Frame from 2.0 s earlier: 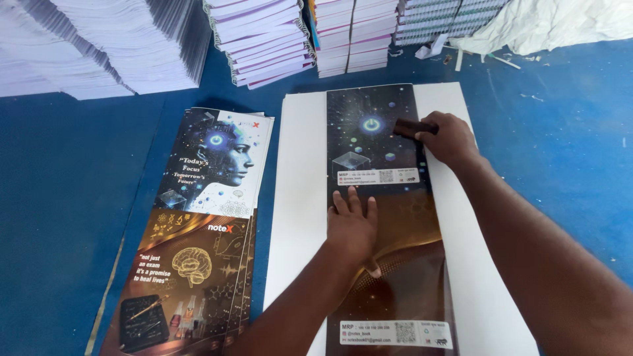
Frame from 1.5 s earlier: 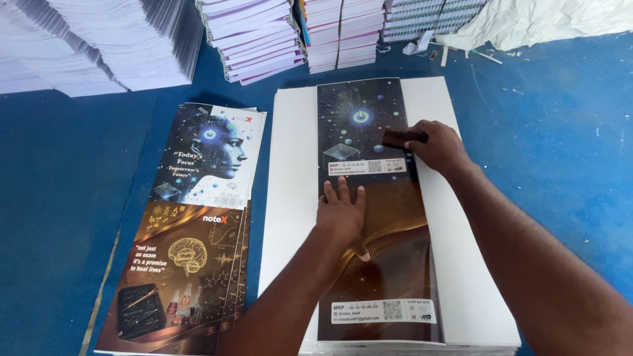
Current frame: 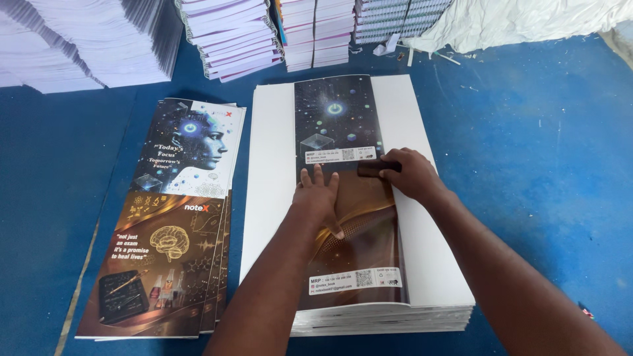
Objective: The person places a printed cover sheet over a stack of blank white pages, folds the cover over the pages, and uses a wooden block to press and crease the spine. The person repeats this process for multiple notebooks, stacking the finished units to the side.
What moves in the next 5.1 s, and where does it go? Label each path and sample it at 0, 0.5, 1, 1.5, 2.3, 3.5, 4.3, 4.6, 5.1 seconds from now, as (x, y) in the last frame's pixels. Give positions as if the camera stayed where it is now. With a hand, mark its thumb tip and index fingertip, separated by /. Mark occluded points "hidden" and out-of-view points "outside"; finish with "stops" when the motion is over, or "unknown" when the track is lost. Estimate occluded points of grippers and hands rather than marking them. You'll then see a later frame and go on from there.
dark wooden block: (378, 169) (378, 180) (383, 194) (384, 208) (385, 226) (399, 265) (413, 297) (417, 290) (467, 222)
right hand: (383, 174)/(384, 160) (385, 185)/(385, 170) (389, 198)/(389, 182) (390, 213)/(390, 196) (391, 230)/(389, 216) (406, 266)/(392, 252) (420, 294)/(406, 281) (426, 287)/(420, 278) (464, 213)/(463, 207)

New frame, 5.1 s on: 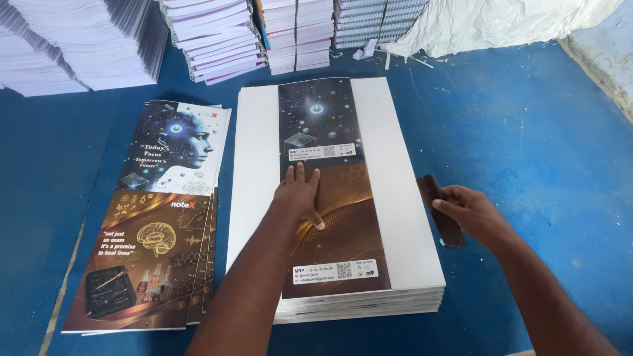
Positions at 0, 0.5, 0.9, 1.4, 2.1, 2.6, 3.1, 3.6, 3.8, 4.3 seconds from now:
dark wooden block: (440, 211) (449, 224) stops
printed notebook cover sheet: (329, 181) (327, 181) (327, 179) (327, 179) (329, 179) (328, 178) (325, 172) (316, 168) (312, 169) (295, 166)
left hand: (320, 232)/(316, 167) (318, 231)/(314, 169) (319, 230)/(314, 172) (319, 230)/(314, 173) (320, 230)/(319, 182) (322, 209)/(324, 206) (354, 181)/(328, 175) (362, 168)/(330, 158) (352, 169)/(326, 154) (326, 174)/(326, 175)
right hand: (438, 202)/(437, 198) (446, 212)/(449, 205) (447, 211)/(451, 209) (412, 184)/(417, 177) (371, 202)/(383, 193) (366, 206)/(363, 200) (363, 199)/(360, 195) (361, 200)/(344, 179) (359, 209)/(341, 181) (353, 211)/(355, 196)

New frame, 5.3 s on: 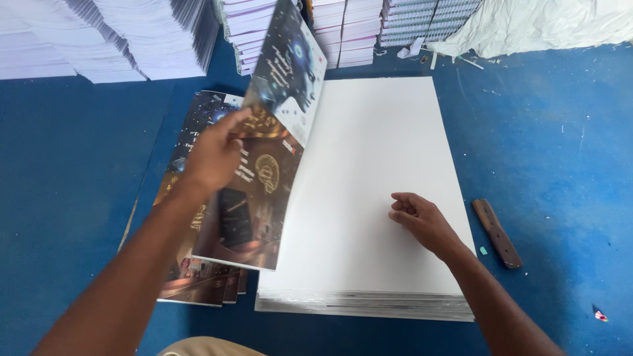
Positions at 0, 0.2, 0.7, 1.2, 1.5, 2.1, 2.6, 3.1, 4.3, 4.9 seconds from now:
printed notebook cover sheet: (263, 143) (246, 143) (205, 169) (203, 180) stops
left hand: (237, 143)/(248, 110) (215, 143)/(222, 109) (172, 178)/(177, 151) (156, 203)/(159, 180) (180, 217)/(158, 186) (184, 214)/(165, 207) (222, 209)/(210, 191) (285, 225)/(268, 206) stops
right hand: (392, 214)/(395, 199) (392, 213)/(395, 199) (390, 216)/(393, 200) (391, 215)/(394, 200) (392, 216)/(395, 200) (394, 217)/(397, 201) (396, 217)/(398, 202) (397, 221)/(395, 204) (443, 220)/(472, 213) (450, 210)/(468, 199)

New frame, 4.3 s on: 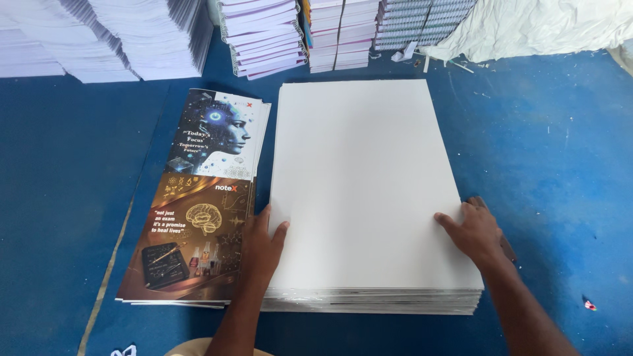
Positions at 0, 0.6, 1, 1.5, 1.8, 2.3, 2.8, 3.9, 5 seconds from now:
left hand: (287, 224)/(268, 206) (287, 226)/(266, 206) (279, 220)/(268, 216) (270, 216)/(273, 212) (279, 220)/(282, 227) (283, 218)/(281, 226) (281, 213)/(283, 220) (286, 223)/(282, 210) (290, 228)/(282, 208)
right hand: (437, 218)/(464, 211) (445, 208)/(461, 197) (464, 199)/(470, 195) (461, 206)/(469, 200) (455, 211)/(462, 205) (435, 215)/(455, 194) (327, 292)/(321, 247) (341, 272)/(344, 259) (457, 208)/(485, 199)

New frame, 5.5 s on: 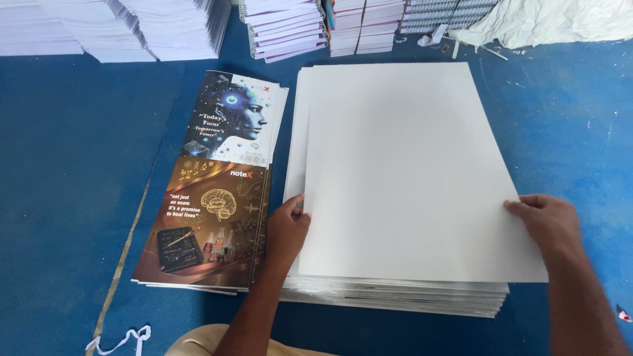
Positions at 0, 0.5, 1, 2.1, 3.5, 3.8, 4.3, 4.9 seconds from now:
printed notebook cover sheet: (405, 167) (428, 167) (453, 164) (424, 168) (419, 154) (413, 155) (405, 150) (400, 151)
left hand: (310, 215)/(302, 194) (321, 214)/(313, 193) (342, 218)/(333, 197) (349, 220)/(342, 200) (351, 212)/(340, 185) (356, 215)/(342, 185) (359, 186)/(358, 198) (361, 187)/(358, 199)
right hand: (509, 206)/(520, 207) (544, 187)/(553, 189) (566, 166)/(569, 169) (461, 173)/(487, 136) (394, 190)/(419, 135) (387, 193)/(407, 141) (377, 193)/(399, 143) (398, 148)/(410, 125)

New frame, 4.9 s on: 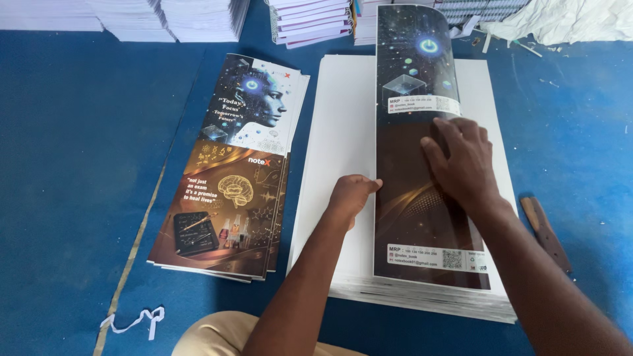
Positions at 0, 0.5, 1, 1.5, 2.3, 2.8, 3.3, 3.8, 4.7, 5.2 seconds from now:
printed notebook cover sheet: (423, 145) (421, 149) (417, 155) stops
left hand: (380, 181)/(376, 193) (377, 180)/(366, 182) (362, 183)/(349, 167) (368, 185)/(350, 169) (364, 183)/(360, 167) (390, 185)/(383, 169) (396, 195)/(388, 155) (394, 195)/(388, 145) stops
right hand: (423, 142)/(437, 119) (423, 145)/(444, 112) (411, 155)/(434, 120) (409, 156)/(432, 122) (407, 159)/(429, 125) (407, 160)/(427, 128) (407, 164)/(425, 135) (408, 165)/(437, 136) (460, 165)/(461, 152) (514, 192)/(520, 183)

